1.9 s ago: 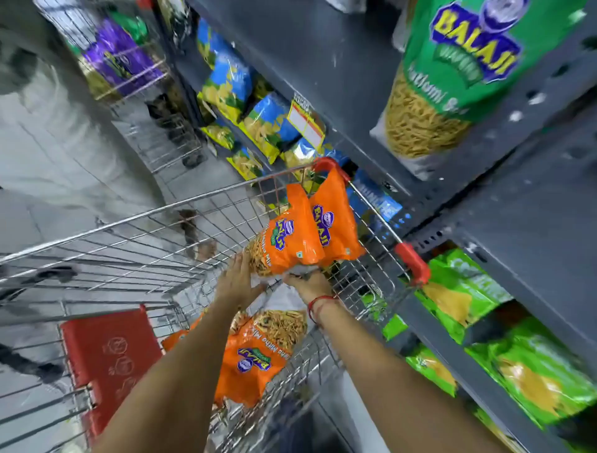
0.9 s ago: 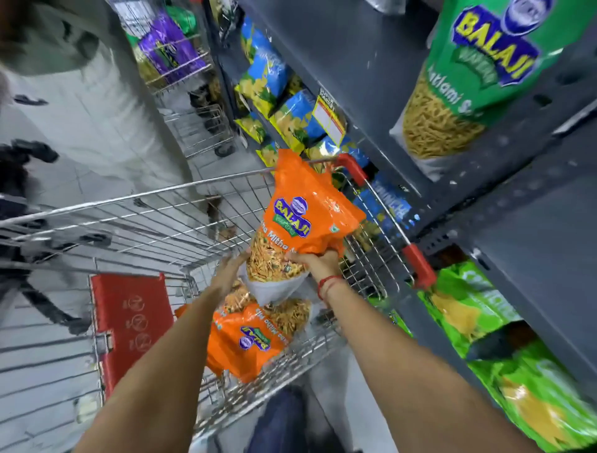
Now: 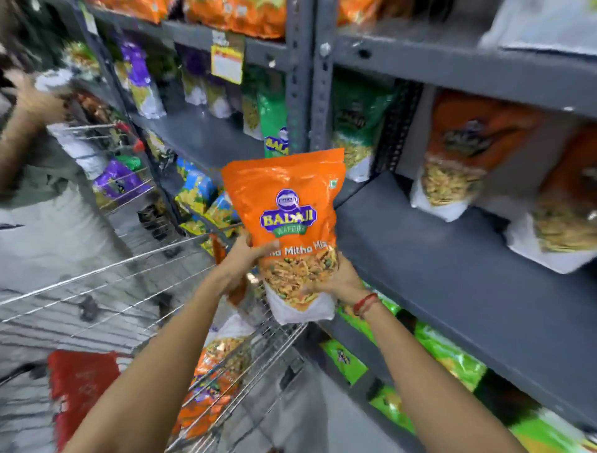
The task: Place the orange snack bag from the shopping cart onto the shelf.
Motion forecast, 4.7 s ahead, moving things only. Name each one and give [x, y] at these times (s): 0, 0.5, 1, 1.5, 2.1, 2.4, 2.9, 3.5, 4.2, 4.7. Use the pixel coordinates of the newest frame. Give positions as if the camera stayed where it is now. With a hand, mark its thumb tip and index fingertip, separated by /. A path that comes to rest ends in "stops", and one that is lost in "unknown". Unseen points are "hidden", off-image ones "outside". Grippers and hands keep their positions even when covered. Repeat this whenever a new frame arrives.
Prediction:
orange Balaji snack bag: [291, 234] [404, 202] [440, 195] [467, 196] [458, 193] stops
orange Balaji snack bag: [218, 252] [218, 252] [218, 252] [218, 252] [218, 252] [218, 252] [216, 259] [221, 238] [507, 206] outside
left hand: [284, 248]/[276, 230] [387, 146]/[384, 137] [402, 244]/[400, 217] [429, 235]/[422, 209] [321, 268]/[323, 262] [214, 293]/[219, 288] [216, 305]/[223, 291] [232, 284]/[228, 265] [436, 265]/[437, 251] [582, 297]/[564, 274]
right hand: [301, 292]/[310, 256] [399, 264]/[415, 231] [422, 243]/[447, 215] [443, 246]/[475, 234] [348, 261]/[360, 253] [249, 291]/[261, 274] [235, 284]/[235, 288] [247, 212]/[242, 211] [477, 274]/[500, 232] outside

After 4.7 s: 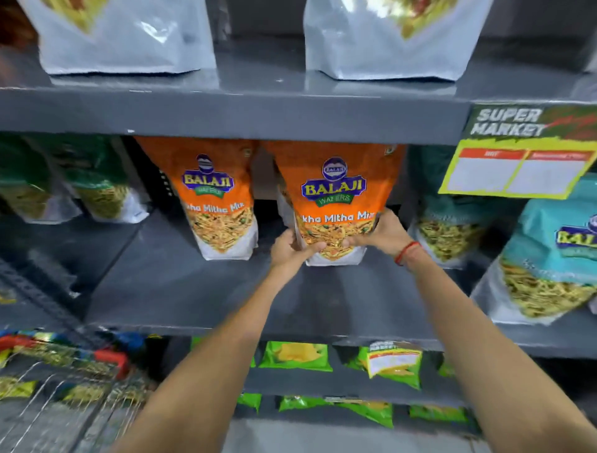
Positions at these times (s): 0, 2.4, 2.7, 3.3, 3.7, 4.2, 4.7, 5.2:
orange Balaji snack bag: [334, 198] hidden hidden hidden [326, 208] stops
orange Balaji snack bag: hidden outside outside outside outside [219, 239] [239, 228] [229, 231]
left hand: [324, 248]/[311, 235] outside outside outside [20, 364]/[6, 341] [213, 274]/[206, 247] [228, 259]/[222, 230] [64, 389]/[69, 368]
right hand: [342, 246]/[350, 215] outside outside outside/[15, 420] [73, 392]/[92, 338] [225, 304]/[253, 267] [231, 296]/[266, 256] [92, 379]/[110, 355]

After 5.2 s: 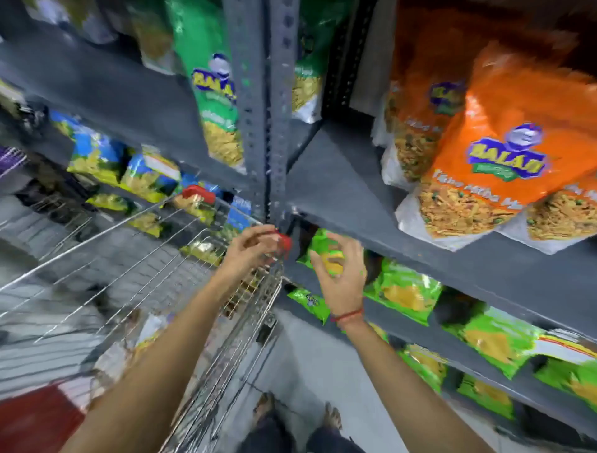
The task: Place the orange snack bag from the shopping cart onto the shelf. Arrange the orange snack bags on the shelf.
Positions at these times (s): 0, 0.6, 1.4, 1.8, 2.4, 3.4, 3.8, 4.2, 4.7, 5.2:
orange Balaji snack bag: hidden [138, 373] [156, 378] [131, 323] [207, 231] outside outside outside stops
left hand: [274, 246]/[275, 231] [134, 356]/[124, 363] [167, 348]/[158, 342] [182, 313]/[181, 297] [197, 242]/[207, 235] outside outside [424, 246]/[426, 239] [380, 157]/[381, 151] [371, 152]/[372, 155]
right hand: [313, 249]/[325, 236] [164, 329]/[169, 310] [179, 338]/[184, 304] [195, 311]/[194, 289] [266, 273]/[266, 252] outside outside [495, 261]/[511, 252] [366, 198]/[384, 180] [369, 192]/[388, 173]

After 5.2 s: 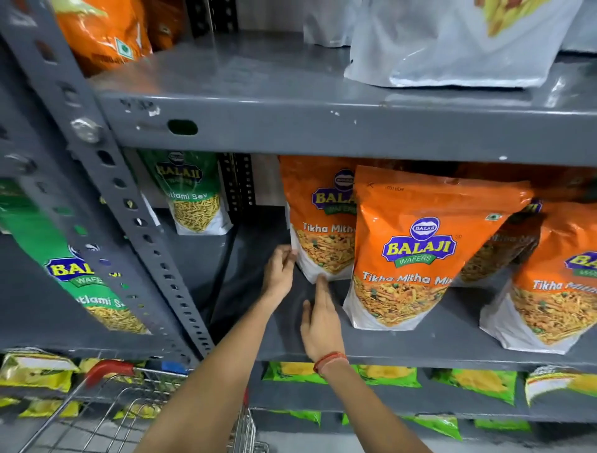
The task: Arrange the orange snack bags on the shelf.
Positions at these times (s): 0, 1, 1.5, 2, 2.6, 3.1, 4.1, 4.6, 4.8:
orange Balaji snack bag: [322, 219] [401, 225] stops
orange Balaji snack bag: [499, 248] [499, 248] [499, 248] [499, 248] [499, 248] [483, 232] [506, 231] [545, 167] [545, 167]
orange Balaji snack bag: [415, 250] [388, 254] [324, 256] [320, 257] [303, 258] stops
orange Balaji snack bag: [560, 280] [560, 280] [560, 280] [560, 280] [560, 280] [560, 280] [560, 280] [568, 269] [558, 266]
left hand: [293, 253]/[295, 253] [349, 293]/[345, 280] [282, 263]/[275, 246] [266, 174]/[266, 170] [471, 290]/[469, 267] [426, 258]/[425, 260] [441, 177]/[420, 166] [549, 335]/[497, 293] [532, 329]/[493, 296]
right hand: [307, 301]/[318, 272] [374, 326]/[398, 295] [327, 337]/[356, 287] [328, 334]/[343, 293] [439, 297]/[457, 285] [436, 297]/[461, 278] [434, 302]/[447, 272] outside [570, 319]/[587, 298]

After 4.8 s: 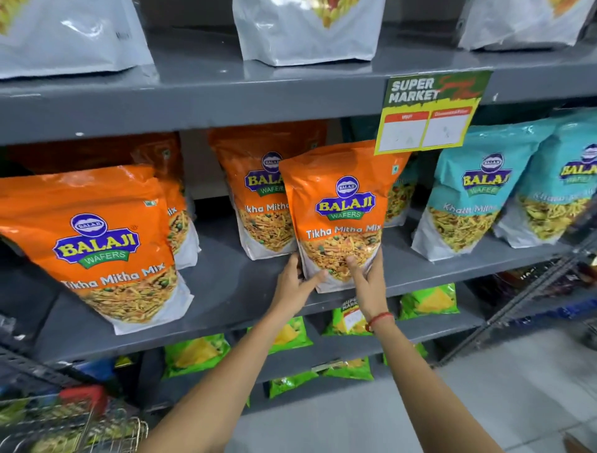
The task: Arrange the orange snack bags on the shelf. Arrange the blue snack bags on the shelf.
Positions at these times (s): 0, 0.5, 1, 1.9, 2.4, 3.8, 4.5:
orange Balaji snack bag: [341, 215] [282, 224] stops
teal-blue Balaji snack bag: [474, 190] [474, 190] [474, 190] [474, 190] [463, 191] [419, 196] [419, 196]
left hand: [328, 271]/[309, 250] [269, 267]/[253, 248] [297, 287]/[266, 252] [405, 249]/[393, 240] [437, 241]/[412, 228] [504, 245]/[496, 223] [533, 228]/[500, 206]
right hand: [345, 256]/[367, 236] [301, 267]/[324, 246] [330, 164]/[322, 176] [475, 231]/[479, 229] [466, 217]/[472, 207] [507, 236]/[532, 226] [555, 212]/[557, 210]

